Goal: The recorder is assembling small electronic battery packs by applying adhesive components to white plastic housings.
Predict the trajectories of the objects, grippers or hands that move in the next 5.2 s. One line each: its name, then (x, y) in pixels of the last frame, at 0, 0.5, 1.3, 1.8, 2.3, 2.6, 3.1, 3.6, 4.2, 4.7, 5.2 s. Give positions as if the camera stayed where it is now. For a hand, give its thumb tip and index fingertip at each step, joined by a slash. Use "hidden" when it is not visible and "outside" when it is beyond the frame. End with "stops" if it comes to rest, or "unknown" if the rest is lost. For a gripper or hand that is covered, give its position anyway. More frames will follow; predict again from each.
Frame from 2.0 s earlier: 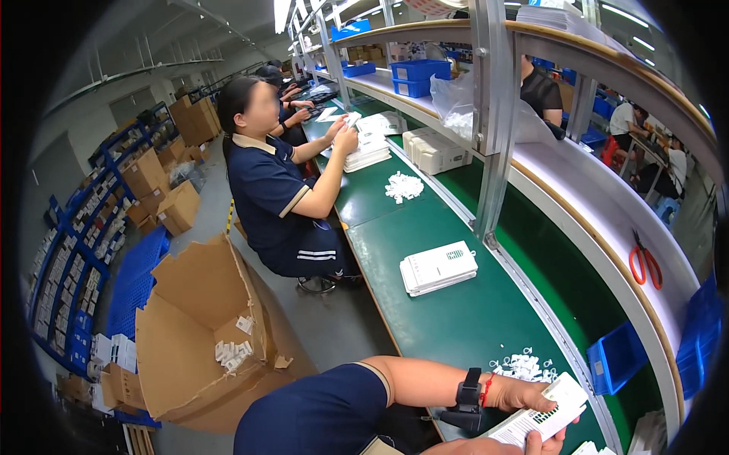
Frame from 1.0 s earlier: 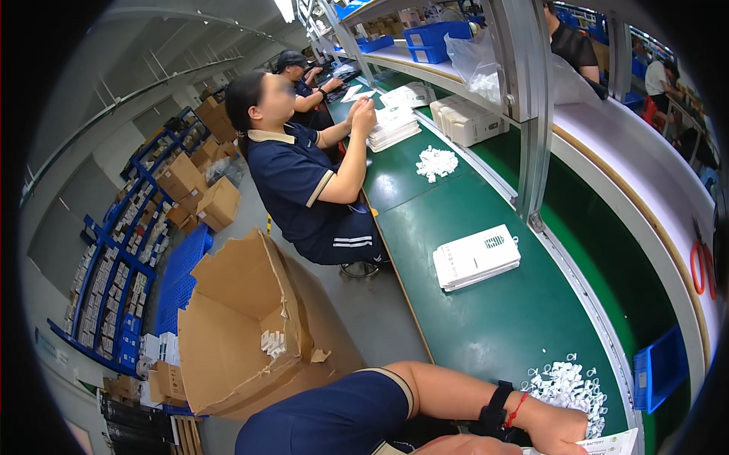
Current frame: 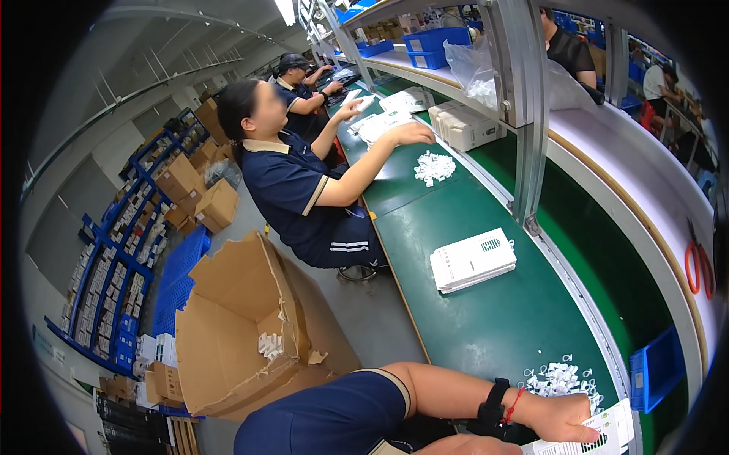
white battery packaging box: (588, 437) (599, 444) (600, 439) (594, 446) outside (579, 446) (576, 417) (582, 412) (574, 417) (587, 424) (586, 434)
left hand: (595, 437)/(582, 439) (583, 450)/(562, 440) (581, 451)/(573, 451) (582, 445)/(560, 439) (573, 454)/(548, 445) (569, 442)/(548, 433) (547, 447)/(612, 403) (560, 432)/(612, 394) (554, 430)/(607, 409) (560, 430)/(613, 402) (563, 439)/(613, 408)
right hand: outside outside outside outside outside outside/(596, 452) (557, 435)/(553, 434) (581, 438)/(595, 413) (575, 439)/(591, 416) (598, 445)/(602, 442) outside

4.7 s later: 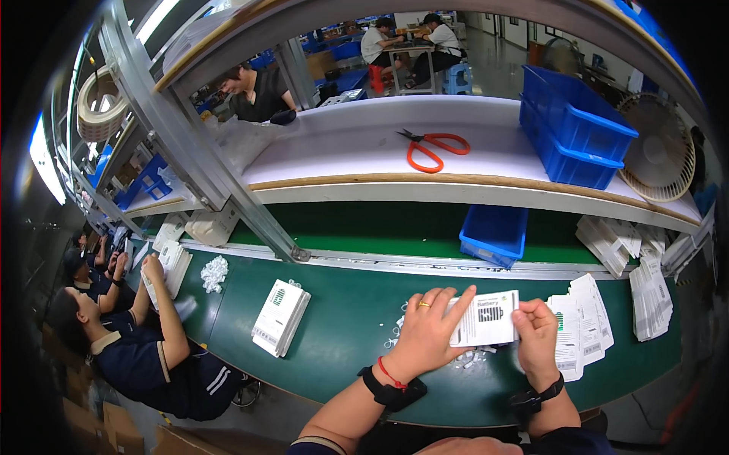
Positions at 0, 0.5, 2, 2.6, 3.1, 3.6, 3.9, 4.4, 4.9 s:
white battery packaging box: (478, 320) (484, 326) (479, 317) (402, 293) (274, 308) (267, 319) stops
white battery packaging box: (566, 337) (566, 337) (566, 337) (566, 337) (558, 322) (557, 311) (561, 302) (559, 312) (510, 329)
left hand: (467, 344)/(475, 290) (476, 346)/(479, 294) (464, 345)/(462, 293) (411, 317)/(382, 272) (318, 316)/(272, 281) (435, 311)/(437, 307) (440, 311)/(437, 308) (433, 311)/(433, 310) (431, 311)/(430, 310)
right hand: (511, 315)/(512, 310) (528, 312)/(530, 316) (504, 329)/(510, 297) (529, 305)/(555, 266) (565, 295)/(579, 278) (542, 322)/(568, 285) (562, 310)/(579, 288) (573, 290)/(583, 271) (522, 314)/(516, 298)

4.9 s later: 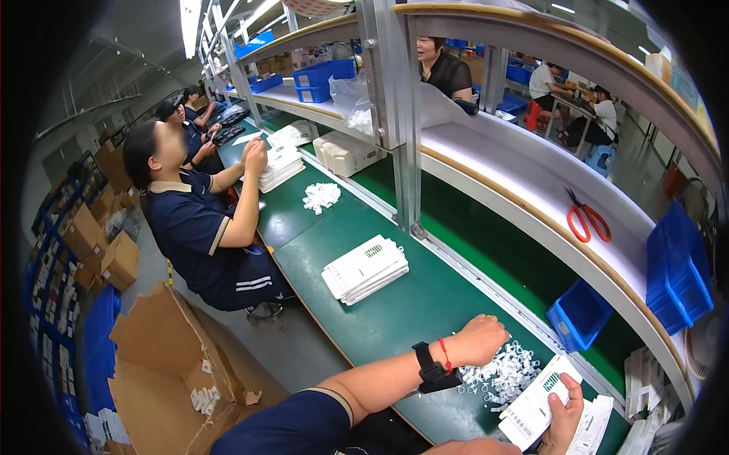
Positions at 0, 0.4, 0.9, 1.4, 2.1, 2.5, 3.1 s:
white battery packaging box: (539, 402) (534, 401) (528, 403) (523, 403) (538, 396) hidden hidden
left hand: (491, 347)/(491, 346) (491, 353)/(489, 350) (505, 339)/(502, 338) (506, 349)/(510, 342) (516, 359)/(524, 354) (528, 369)/(525, 366) (524, 366)/(528, 364)
right hand: (557, 395)/(560, 380) (546, 401)/(545, 388) (542, 397)/(541, 387) (537, 398)/(534, 389) (550, 398)/(549, 390) (562, 410)/(567, 393) (563, 396)/(557, 396)

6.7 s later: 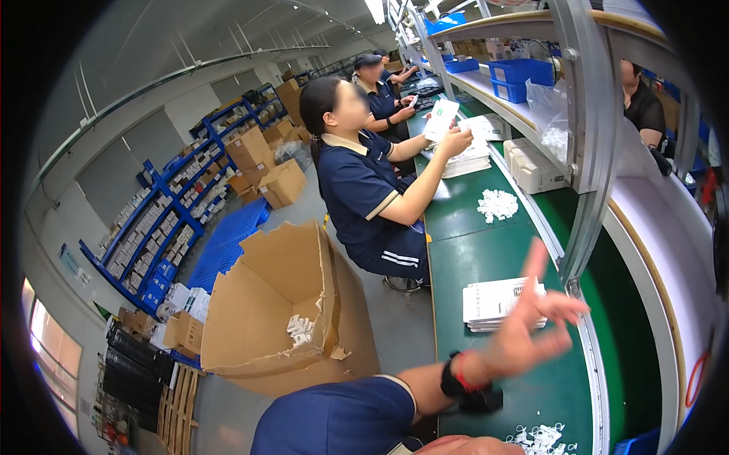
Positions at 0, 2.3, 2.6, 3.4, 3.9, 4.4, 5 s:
left hand: (560, 341)/(538, 252) (482, 424)/(480, 417) (481, 421)/(480, 416) (519, 394)/(572, 321) (495, 323)/(528, 255) (468, 297)/(502, 242) (470, 305)/(507, 252)
right hand: outside outside outside (541, 402)/(603, 342) (498, 325)/(532, 259) (484, 309)/(510, 250) (492, 316)/(516, 256)

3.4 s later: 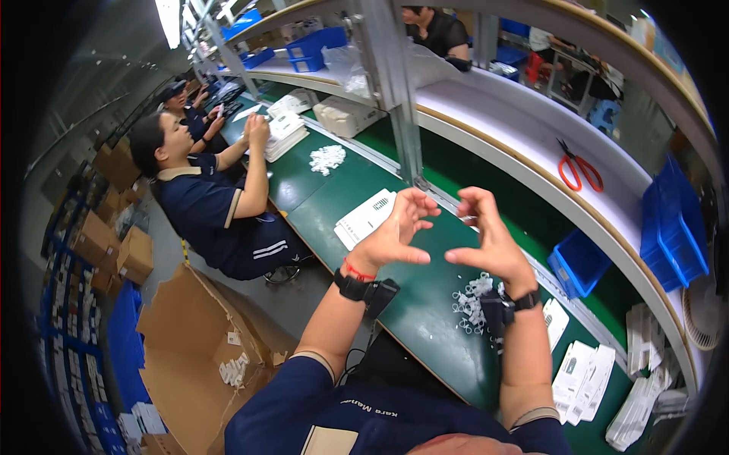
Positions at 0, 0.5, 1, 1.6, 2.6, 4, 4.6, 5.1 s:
left hand: (426, 268)/(427, 199) (370, 234)/(365, 176) (337, 230)/(340, 180) (343, 236)/(348, 186) (337, 218)/(335, 223) (450, 328)/(449, 326) (438, 321)/(448, 319) (390, 225)/(395, 222)
right hand: (447, 262)/(461, 197) (373, 234)/(370, 178) (355, 233)/(349, 182) (364, 235)/(357, 184) (374, 186)/(386, 191) (553, 360)/(588, 357) (564, 369)/(601, 361) unknown

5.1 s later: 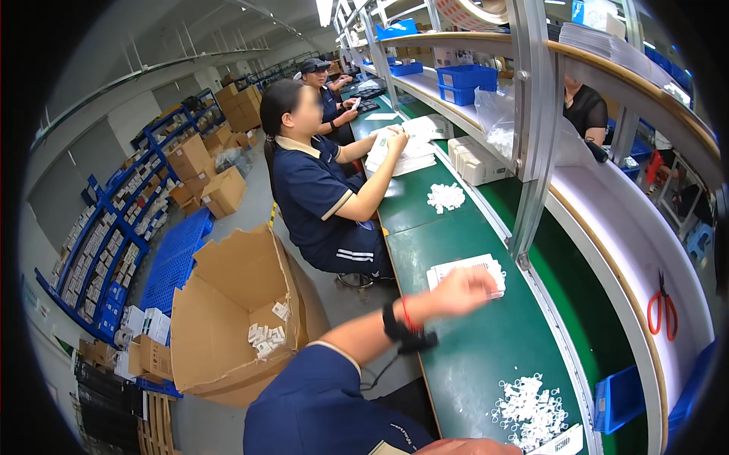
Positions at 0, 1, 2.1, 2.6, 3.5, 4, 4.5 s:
white battery packaging box: (560, 444) (560, 444) (560, 444) (560, 444) (603, 412) (594, 406) (599, 415)
small white plastic hang hook: (477, 384) (482, 359) (503, 188) (499, 369) hidden hidden (602, 407)
left hand: (484, 291)/(490, 291) (476, 358)/(486, 353) (501, 197)/(502, 188) (501, 376)/(503, 375) (576, 423)/(584, 417) (581, 416)/(583, 406) (585, 418)/(586, 411)

